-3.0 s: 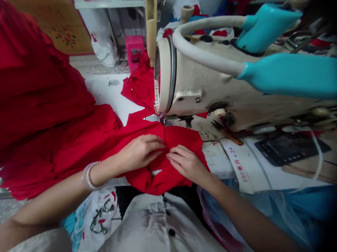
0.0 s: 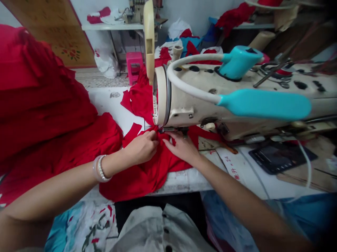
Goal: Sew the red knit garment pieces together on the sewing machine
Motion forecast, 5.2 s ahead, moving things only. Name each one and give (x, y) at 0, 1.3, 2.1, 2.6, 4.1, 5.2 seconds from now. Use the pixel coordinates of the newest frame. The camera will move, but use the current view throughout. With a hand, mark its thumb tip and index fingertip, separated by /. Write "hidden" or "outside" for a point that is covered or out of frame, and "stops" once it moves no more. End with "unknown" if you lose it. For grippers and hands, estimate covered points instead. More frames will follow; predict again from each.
red knit garment piece: (150, 162) (145, 155) (159, 178) (160, 161) (160, 161) (157, 157)
left hand: (157, 146)/(159, 145) (127, 198)/(131, 189) (116, 204)/(118, 204) (150, 174)/(154, 160) (165, 195)/(170, 183) (156, 179)/(165, 167)
right hand: (166, 138)/(164, 131) (181, 169)/(167, 163) (168, 222)/(158, 218) (164, 195)/(163, 179) (172, 203)/(169, 194) (168, 147)/(160, 139)

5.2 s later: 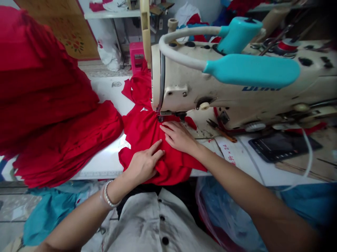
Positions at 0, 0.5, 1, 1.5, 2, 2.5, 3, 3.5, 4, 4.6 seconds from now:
red knit garment piece: (155, 143) (162, 142) (164, 160) (157, 140) (159, 143) (157, 140) (154, 142) (154, 133) (153, 136) (159, 135)
left hand: (153, 163)/(163, 153) (151, 146)/(161, 137) (152, 132)/(160, 126) (158, 157)/(158, 157) (159, 154)/(159, 153) (160, 160)/(163, 156) (157, 160)/(161, 158) (155, 146)/(160, 143) (153, 129)/(159, 126) (157, 134)/(154, 134)
right hand: (166, 134)/(159, 127) (184, 129)/(175, 132) (180, 221)/(182, 217) (158, 194)/(158, 174) (156, 191)/(153, 176) (156, 192)/(154, 178) (174, 127)/(170, 122) (167, 140)/(160, 134) (163, 145)/(160, 139) (170, 128)/(166, 122)

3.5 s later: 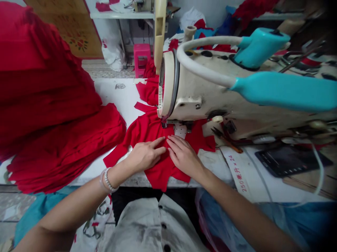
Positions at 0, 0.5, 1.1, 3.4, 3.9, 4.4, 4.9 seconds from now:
red knit garment piece: (158, 140) (156, 142) (162, 142) (140, 104) stops
left hand: (159, 153)/(163, 150) (157, 135)/(163, 132) (161, 141)/(157, 141) unknown
right hand: (171, 148)/(164, 141) (167, 153)/(163, 146) (174, 134)/(170, 128) (189, 156)/(186, 149) (190, 159)/(188, 152) (189, 169)/(184, 162) (164, 177)/(166, 180)

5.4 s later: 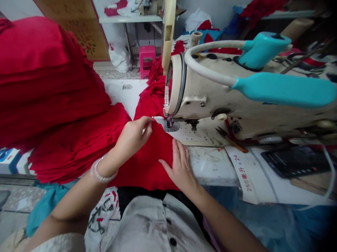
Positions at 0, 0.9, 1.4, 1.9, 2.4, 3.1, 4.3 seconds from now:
red knit garment panel: (150, 160) (183, 178) (175, 154) (170, 156) (169, 153) (162, 157) (172, 146)
narrow red knit piece: hidden hidden hidden hidden (96, 131) (99, 136) (128, 139)
left hand: (151, 130)/(155, 129) (150, 153)/(146, 128) (161, 144)/(160, 128) (133, 177)/(154, 145) (150, 163)/(163, 136) (118, 110)/(125, 104) (152, 123)/(147, 120)
right hand: (162, 159)/(171, 141) (228, 221)/(217, 187) (189, 145)/(193, 145) (192, 165)/(203, 168) (199, 128)/(198, 125) (137, 142)/(130, 143) (164, 161)/(156, 157)

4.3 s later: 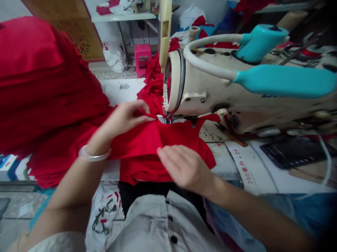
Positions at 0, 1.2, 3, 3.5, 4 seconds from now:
red knit garment panel: (174, 143) (178, 149) (167, 140) (166, 141) (163, 152)
narrow red knit piece: (129, 139) (133, 140) (119, 131) (117, 131) (125, 156)
left hand: (152, 121)/(147, 119) (170, 154)/(176, 152) (160, 131)/(165, 129) (159, 128)/(165, 125) (164, 134)/(167, 134)
right hand: (166, 158)/(158, 154) (181, 144)/(177, 146) (282, 142)/(273, 136) (226, 143)/(222, 136) (175, 129)/(173, 124)

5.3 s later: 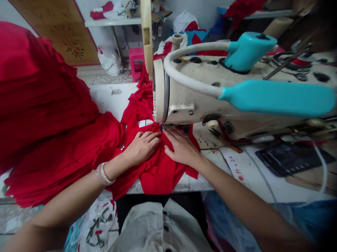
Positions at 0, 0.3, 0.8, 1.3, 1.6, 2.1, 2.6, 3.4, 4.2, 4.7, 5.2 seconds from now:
red knit garment panel: (157, 161) (157, 161) (154, 153) (158, 166) (155, 165) (156, 165) (156, 161) (157, 158) (153, 147) (160, 151) (165, 163)
narrow red knit piece: (118, 162) (119, 163) (119, 153) (119, 159) hidden hidden hidden hidden hidden hidden hidden
left hand: (158, 145)/(160, 142) (158, 145)/(160, 141) (142, 161)/(145, 157) (108, 167)/(116, 157) (134, 162)/(140, 149) (152, 209)/(151, 191) (150, 186)/(158, 175) (158, 187)/(164, 177) (151, 172)/(160, 165) (151, 154)/(160, 146) (155, 152)/(160, 147)
right hand: (166, 143)/(161, 131) (168, 145)/(160, 139) (183, 169)/(163, 158) (148, 241)/(148, 209) (167, 209)/(165, 184) (152, 218)/(147, 213) (170, 189)/(164, 182) (171, 190)/(170, 190) (167, 146)/(160, 137) (195, 146)/(186, 149) (163, 232)/(172, 217)

